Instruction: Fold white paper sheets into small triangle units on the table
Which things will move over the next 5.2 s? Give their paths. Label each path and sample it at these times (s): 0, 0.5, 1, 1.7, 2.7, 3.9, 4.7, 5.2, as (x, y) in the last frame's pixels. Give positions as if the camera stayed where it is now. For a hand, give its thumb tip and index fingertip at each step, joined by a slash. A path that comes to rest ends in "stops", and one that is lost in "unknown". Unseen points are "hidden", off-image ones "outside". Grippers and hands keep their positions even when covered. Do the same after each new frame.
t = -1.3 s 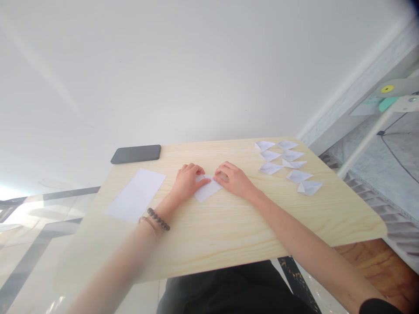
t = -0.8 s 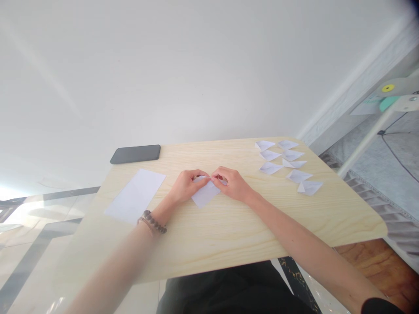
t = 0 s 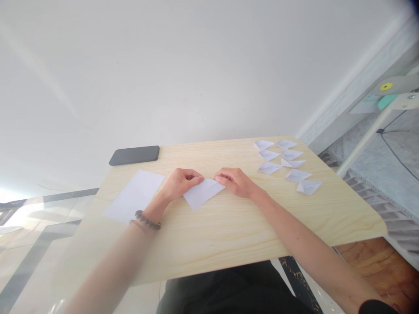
small folded white paper: (203, 192) (210, 197) (206, 198) (207, 197) (209, 199) (213, 189) (213, 172) (212, 173)
left hand: (204, 178)/(203, 183) (203, 184)/(204, 188) (206, 184)/(207, 189) (203, 183)/(202, 189) (211, 185)/(210, 191) (202, 184)/(208, 185) (208, 191)/(212, 178) (210, 192)/(216, 179)
right hand: (218, 181)/(218, 185) (217, 185)/(217, 190) (217, 186)/(220, 191) (215, 186)/(224, 192) (214, 183)/(213, 187) (218, 180)/(214, 171) (221, 172)/(221, 176) (218, 173)/(222, 175)

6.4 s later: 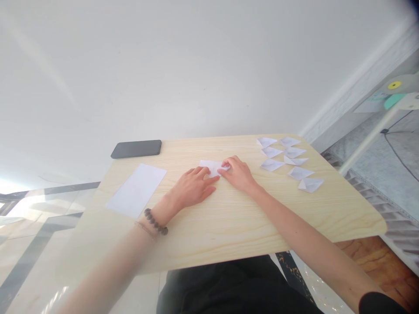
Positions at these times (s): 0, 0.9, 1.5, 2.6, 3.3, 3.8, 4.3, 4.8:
left hand: (214, 188)/(220, 179) (211, 188)/(217, 183) (213, 188)/(217, 182) (211, 187)/(217, 183) (211, 187)/(217, 183) (211, 187)/(217, 183) (208, 179)/(214, 175) (209, 178)/(207, 164)
right hand: (221, 171)/(223, 168) (230, 170)/(226, 164) (227, 172)/(225, 162) (229, 167)/(225, 161) (220, 177)/(221, 164) (234, 168)/(225, 157) (219, 175)/(219, 164) (218, 177)/(218, 163)

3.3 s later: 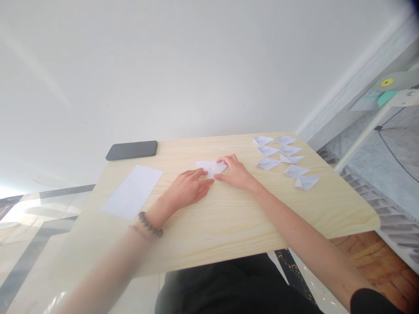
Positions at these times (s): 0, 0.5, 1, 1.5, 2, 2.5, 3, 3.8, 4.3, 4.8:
small folded white paper: (211, 169) (211, 169) (211, 172) (210, 173) (209, 173) (210, 173) (210, 174) (209, 172) (209, 173) (206, 179)
left hand: (207, 188)/(214, 183) (207, 188)/(214, 183) (204, 179)/(210, 175) (205, 179)/(204, 164) (204, 178)/(206, 164) (206, 180)/(207, 173) (208, 183)/(206, 177) (207, 183)/(205, 165) (207, 183)/(204, 163) (201, 173)/(199, 172)
right hand: (217, 177)/(217, 164) (230, 168)/(221, 157) (215, 175)/(215, 164) (214, 177)/(214, 163) (214, 177)/(213, 164) (214, 181)/(213, 168) (213, 184)/(213, 168) (215, 176)/(212, 162) (214, 177)/(212, 166) (214, 173)/(215, 171)

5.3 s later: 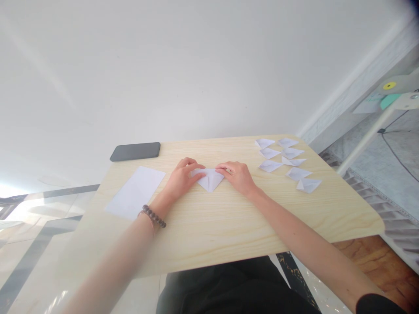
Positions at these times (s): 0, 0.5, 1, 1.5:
left hand: (203, 174)/(205, 168) (203, 175)/(204, 175) (206, 178)/(205, 179) (202, 186)/(205, 185)
right hand: (218, 170)/(215, 171) (214, 180)/(213, 170) (216, 178)/(214, 178) (220, 183)/(216, 183)

